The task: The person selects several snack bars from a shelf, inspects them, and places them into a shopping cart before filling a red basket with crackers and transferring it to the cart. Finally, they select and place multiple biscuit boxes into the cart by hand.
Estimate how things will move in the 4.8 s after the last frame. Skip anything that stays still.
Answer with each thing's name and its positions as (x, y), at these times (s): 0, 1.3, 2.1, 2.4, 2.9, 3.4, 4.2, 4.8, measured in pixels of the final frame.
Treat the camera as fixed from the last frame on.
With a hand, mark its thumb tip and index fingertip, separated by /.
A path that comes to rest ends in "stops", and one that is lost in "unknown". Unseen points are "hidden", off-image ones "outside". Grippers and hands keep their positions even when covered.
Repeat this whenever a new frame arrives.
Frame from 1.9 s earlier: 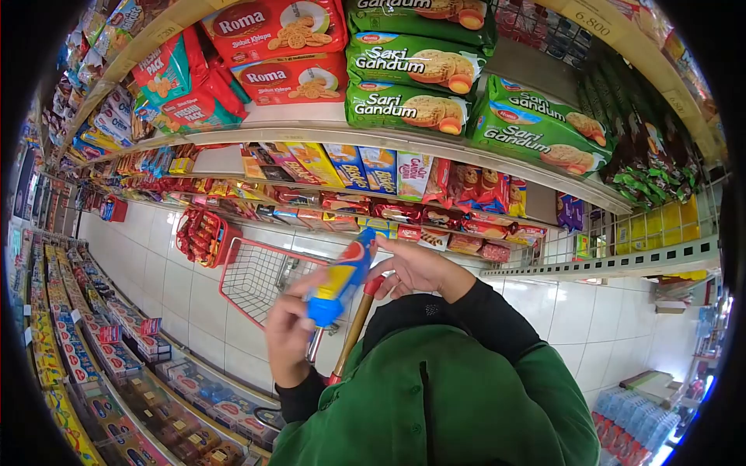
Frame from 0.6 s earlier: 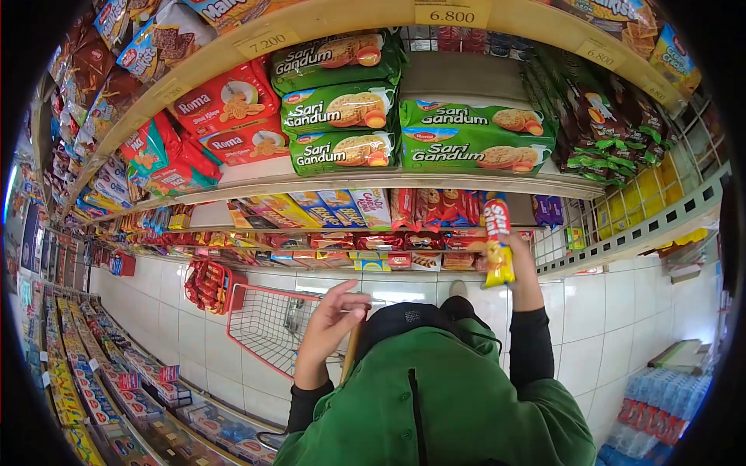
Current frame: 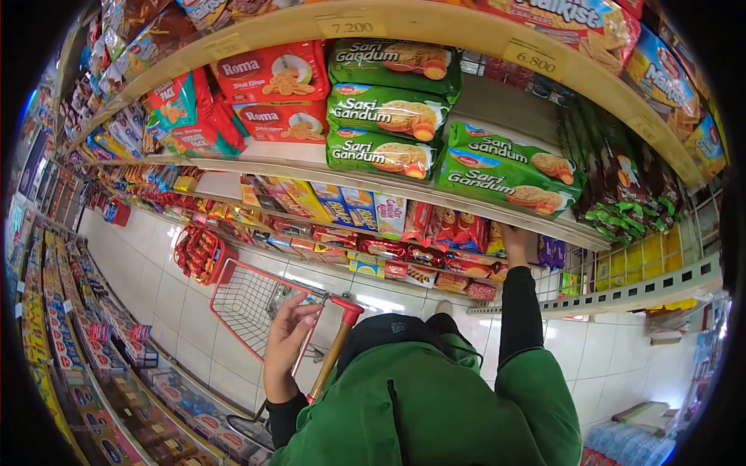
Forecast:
blue and yellow Slai O'lai biscuit pack: hidden (303, 303) (310, 308) (299, 309) (254, 290) (385, 288) (403, 286) (500, 274)
left hand: (313, 319)/(307, 294) (301, 312)/(298, 312) (307, 303)/(303, 308) (289, 310)/(289, 312) (219, 308)/(222, 310) (309, 288)/(337, 282) (358, 303)/(354, 285) (403, 315)/(400, 286)
right hand: (498, 219)/(509, 210) (523, 340)/(526, 339) (532, 377)/(539, 375) (523, 349)/(531, 348) (454, 292)/(455, 286) (444, 290)/(441, 253) (453, 269)/(447, 273) (497, 272)/(490, 269)

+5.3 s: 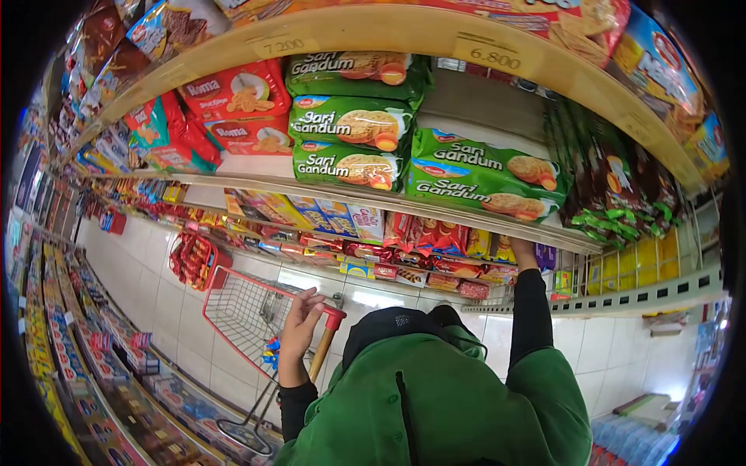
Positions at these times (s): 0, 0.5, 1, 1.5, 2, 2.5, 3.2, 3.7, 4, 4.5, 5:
blue and yellow Slai O'lai biscuit pack: hidden hidden hidden hidden (301, 334) (304, 332) (236, 295) (340, 294) (359, 307) (363, 316) (363, 321)
left hand: (321, 306)/(315, 291) (297, 317)/(291, 307) (326, 329)/(329, 323) (338, 332)/(343, 336) (305, 345)/(301, 336) (305, 345)/(302, 348) (200, 320)/(204, 301) (271, 299)/(289, 281) (309, 314)/(303, 290) (310, 327)/(305, 298) (300, 312)/(310, 300)
right hand: (506, 224)/(513, 217) (501, 227)/(504, 220) (509, 249)/(515, 237) (511, 293)/(514, 283) (520, 341)/(521, 334) (521, 376)/(525, 371) (447, 298)/(450, 288) (385, 315)/(394, 286) (413, 317)/(416, 299) (428, 323)/(423, 301) (435, 330)/(422, 308)

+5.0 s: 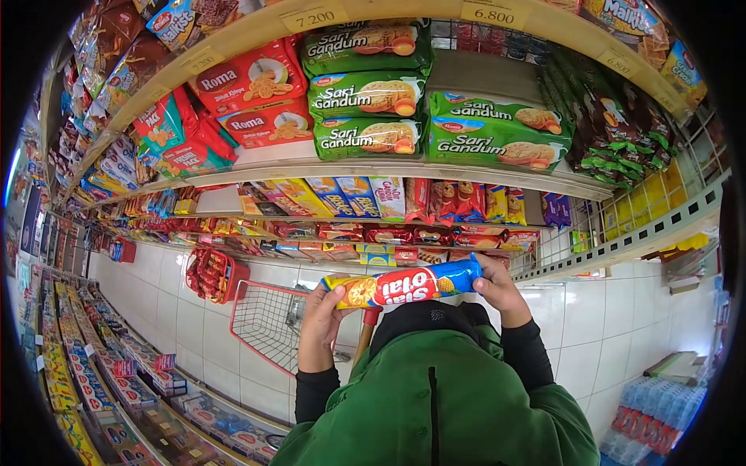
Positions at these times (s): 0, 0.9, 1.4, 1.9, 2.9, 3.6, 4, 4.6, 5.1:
blue and yellow Slai O'lai biscuit pack: (403, 285) (430, 268) (488, 250) (527, 222) (517, 208) stops
blue and yellow Slai O'lai biscuit pack: hidden hidden hidden hidden hidden hidden (320, 337) (312, 344) (305, 331)
left hand: (339, 286)/(345, 276) (377, 278)/(386, 275) (421, 278)/(420, 261) (348, 280)/(348, 266) (260, 344)/(258, 339) (317, 349)/(317, 349) (325, 340)/(311, 343) (322, 341)/(314, 341) (295, 335)/(288, 336)
right hand: (477, 280)/(458, 265) (493, 242)/(475, 247) (490, 255)/(482, 250) (527, 203)/(532, 200) (511, 185)/(519, 177) (542, 235)/(547, 230) (564, 309)/(571, 307) (563, 302)/(570, 302) (552, 302)/(554, 303)

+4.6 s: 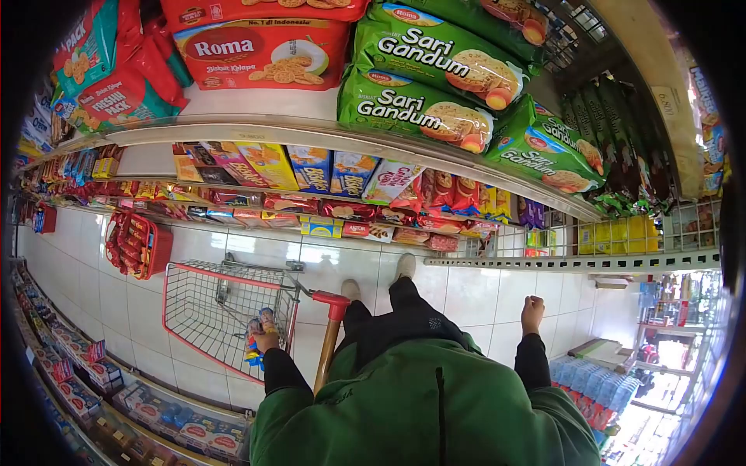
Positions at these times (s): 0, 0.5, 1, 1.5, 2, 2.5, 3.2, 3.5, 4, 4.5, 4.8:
blue and yellow Slai O'lai biscuit pack: (256, 331) (253, 322) (205, 314) (369, 275) (398, 280) (429, 288) (462, 265) (488, 253) (514, 217) (497, 203) (495, 201)
left hand: (268, 327)/(258, 328) (244, 330)/(234, 329) (187, 371)/(157, 348) (300, 332)/(281, 278) (325, 323)/(320, 279) (387, 319)/(364, 279) (416, 277)/(405, 260) (463, 279)/(454, 257) (386, 285)/(373, 263) (322, 315)/(310, 296) (283, 329)/(273, 311)
right hand: (528, 298)/(533, 298) (514, 296)/(515, 296) (462, 254)/(459, 251) (475, 249)/(439, 235) (480, 264)/(467, 238) (510, 285)/(499, 254) (537, 267)/(508, 249) (508, 252)/(495, 239) (524, 171)/(517, 165) (507, 165)/(516, 159) (505, 165)/(514, 157)

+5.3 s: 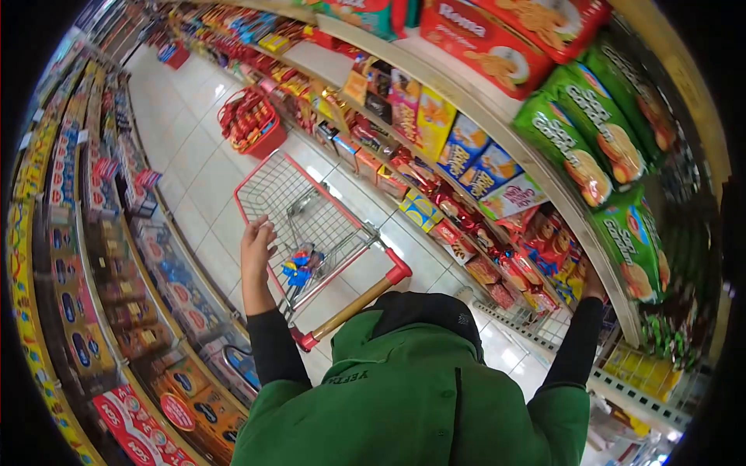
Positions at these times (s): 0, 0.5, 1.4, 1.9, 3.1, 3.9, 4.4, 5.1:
red and blue Slai O'lai biscuit pack: hidden hidden (309, 249) (305, 252) (324, 210) (516, 289) (517, 298) (521, 307)
left hand: (269, 223)/(267, 217) (282, 266)/(276, 268) (309, 244)/(310, 246) (307, 257)/(302, 256) (295, 221)/(293, 220) (455, 271)/(459, 227) (471, 284)/(473, 256) (486, 293)/(487, 283)
right hand: (587, 257)/(596, 251) (594, 303)/(605, 304) (559, 376)/(569, 369) (551, 384)/(561, 377) (518, 322)/(523, 315) (557, 312)/(545, 287) (553, 336)/(563, 295) (574, 322)/(564, 303)

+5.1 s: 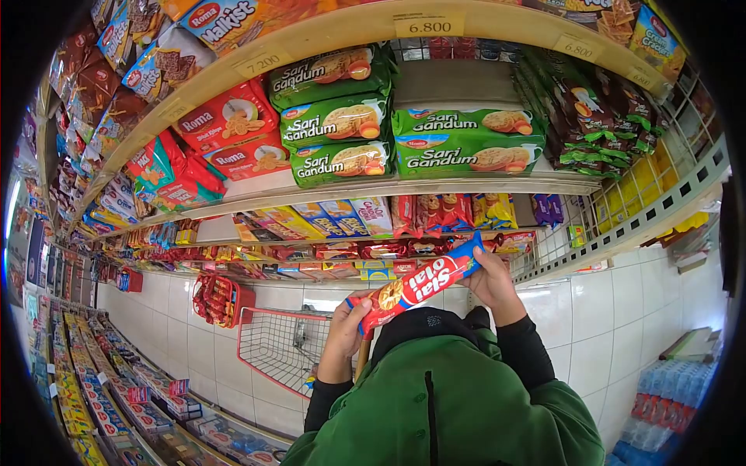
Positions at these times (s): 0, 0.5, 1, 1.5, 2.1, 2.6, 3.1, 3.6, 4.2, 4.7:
red and blue Slai O'lai biscuit pack: (417, 285) (457, 250) (474, 212) (485, 210) (480, 210) (468, 206) stops
wire shopping cart with red trim: (286, 347) (286, 347) (286, 347) (286, 347) (286, 347) (288, 344) (291, 338) (289, 328) (298, 324) (298, 324)
blue-ended biscuit pack: hidden hidden hidden hidden hidden (299, 355) (299, 355) (299, 355) (323, 351) (322, 349)
left hand: (368, 302)/(375, 293) (395, 310)/(394, 285) (359, 315)/(355, 295) (342, 314)/(340, 300) (311, 318)/(310, 308) (344, 313)/(355, 320) (364, 298)/(372, 305) (366, 292)/(374, 301) (330, 350)/(320, 348) (326, 350)/(321, 348)
right hand: (480, 250)/(462, 246) (458, 252)/(447, 249) (459, 185)/(467, 174) (469, 184)/(474, 171) (482, 215)/(481, 203) (483, 233)/(486, 217) (506, 243)/(507, 230) (488, 250)/(485, 238) (531, 316)/(531, 307) (535, 334)/(537, 326)

